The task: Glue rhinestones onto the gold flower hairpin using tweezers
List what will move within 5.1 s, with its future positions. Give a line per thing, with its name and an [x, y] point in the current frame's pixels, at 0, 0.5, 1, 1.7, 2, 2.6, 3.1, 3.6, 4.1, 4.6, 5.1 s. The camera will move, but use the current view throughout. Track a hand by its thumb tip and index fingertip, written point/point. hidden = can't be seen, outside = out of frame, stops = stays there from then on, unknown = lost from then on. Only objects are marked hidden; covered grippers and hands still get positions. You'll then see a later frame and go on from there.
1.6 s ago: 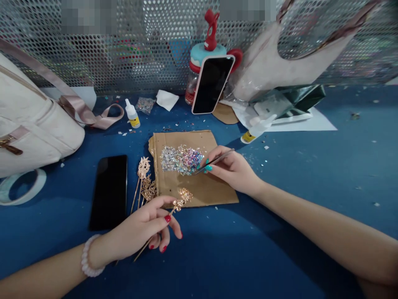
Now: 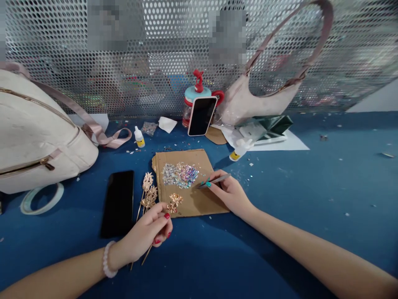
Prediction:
gold flower hairpin: [168, 213] [168, 214] [168, 218] [169, 216] [168, 216] [171, 215] [175, 229] [176, 236] [178, 242] [179, 240] [185, 245]
left hand: [173, 215]/[172, 214] [172, 215]/[172, 215] [172, 219]/[172, 219] [171, 220]/[172, 221] [172, 221]/[172, 221] [175, 222]/[173, 221] [184, 222]/[173, 221] [186, 230]/[178, 229] [190, 235]/[177, 232] [186, 230]/[187, 224] [195, 237]/[193, 229]
right hand: [208, 183]/[210, 182] [209, 184]/[210, 183] [210, 183]/[211, 183] [208, 185]/[210, 182] [208, 185]/[210, 182] [209, 186]/[211, 183] [209, 186]/[211, 183] [211, 186]/[213, 184] [211, 188]/[211, 185] [224, 221]/[213, 222] [192, 276]/[184, 272]

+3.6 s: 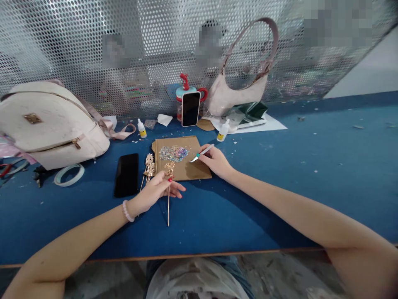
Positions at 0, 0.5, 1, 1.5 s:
left hand: [176, 179]/[171, 182] [178, 181]/[170, 183] [175, 177]/[177, 178] [182, 182]/[182, 181]
right hand: [198, 156]/[199, 155] [198, 157]/[198, 156] [202, 168]/[197, 174] [181, 210]/[175, 209]

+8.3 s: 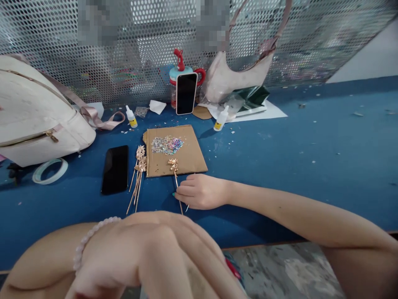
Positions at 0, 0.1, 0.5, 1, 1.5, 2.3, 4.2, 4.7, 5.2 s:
metal tweezers: [188, 206] [189, 203] [193, 189] [199, 171] [192, 159] [190, 157] [189, 152] stops
bunch of gold hairpins: [139, 169] [139, 169] [139, 169] [139, 169] [139, 169] [139, 169] [140, 160] [139, 163] [138, 159]
right hand: [183, 201]/[179, 200] [183, 202]/[182, 200] [192, 227]/[181, 206] [188, 178]/[185, 177] [186, 162]/[181, 162] [184, 162]/[184, 162] [182, 158]/[180, 157] stops

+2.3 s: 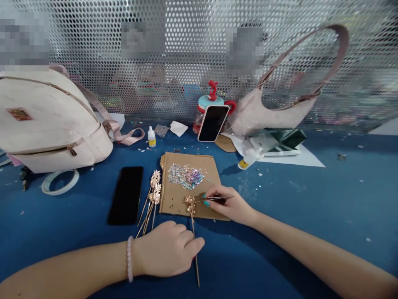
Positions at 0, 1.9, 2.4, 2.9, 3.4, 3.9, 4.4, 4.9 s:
bunch of gold hairpins: [153, 197] [157, 188] [154, 188] [154, 184] [153, 180] [154, 184] [154, 179] [133, 154]
left hand: [191, 252]/[201, 243] [151, 215]/[147, 213] [146, 204]/[144, 213] unknown

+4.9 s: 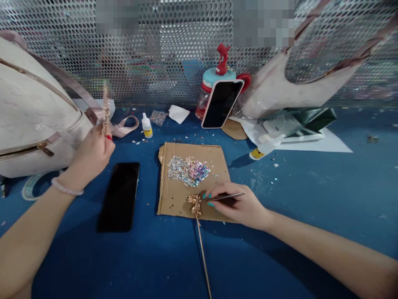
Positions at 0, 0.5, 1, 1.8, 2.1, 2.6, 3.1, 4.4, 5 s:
gold flower hairpin: [199, 230] [199, 230] [199, 230] [199, 230] [199, 230] [199, 230] [199, 230] [227, 268] [221, 252]
metal tweezers: [223, 196] [223, 195] [221, 190] [235, 185] [245, 184] [268, 217] [277, 228] [265, 210] [251, 216]
bunch of gold hairpins: [123, 151] [93, 120] [118, 134] [121, 154] stops
cardboard sheet with rhinestones: [194, 180] [194, 180] [194, 180] [194, 180] [203, 179] [218, 198] [226, 211] [227, 216] [227, 216]
right hand: [212, 201]/[209, 201] [211, 201]/[208, 199] [213, 200]/[211, 196] [230, 189]/[231, 184] [236, 191]/[237, 183] [257, 223]/[256, 214] [265, 230]/[265, 224] [247, 215]/[248, 207] [231, 210]/[237, 214]

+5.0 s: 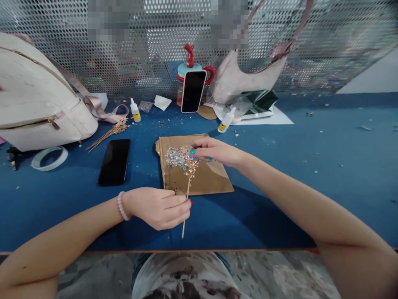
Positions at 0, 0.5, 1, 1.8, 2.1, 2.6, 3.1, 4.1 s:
gold flower hairpin: [188, 188] [188, 190] [193, 198] [194, 200] stops
left hand: [182, 218]/[188, 214] [183, 221]/[189, 215] [184, 232]/[191, 225] [186, 235]/[192, 227] [186, 235]/[192, 228] stops
right hand: [190, 153]/[196, 157] [193, 158]/[201, 161] [192, 165]/[192, 166] [195, 170]/[194, 170] [196, 171]/[195, 171] [196, 172]/[195, 172] [196, 173]/[195, 172] [193, 166]/[191, 166]

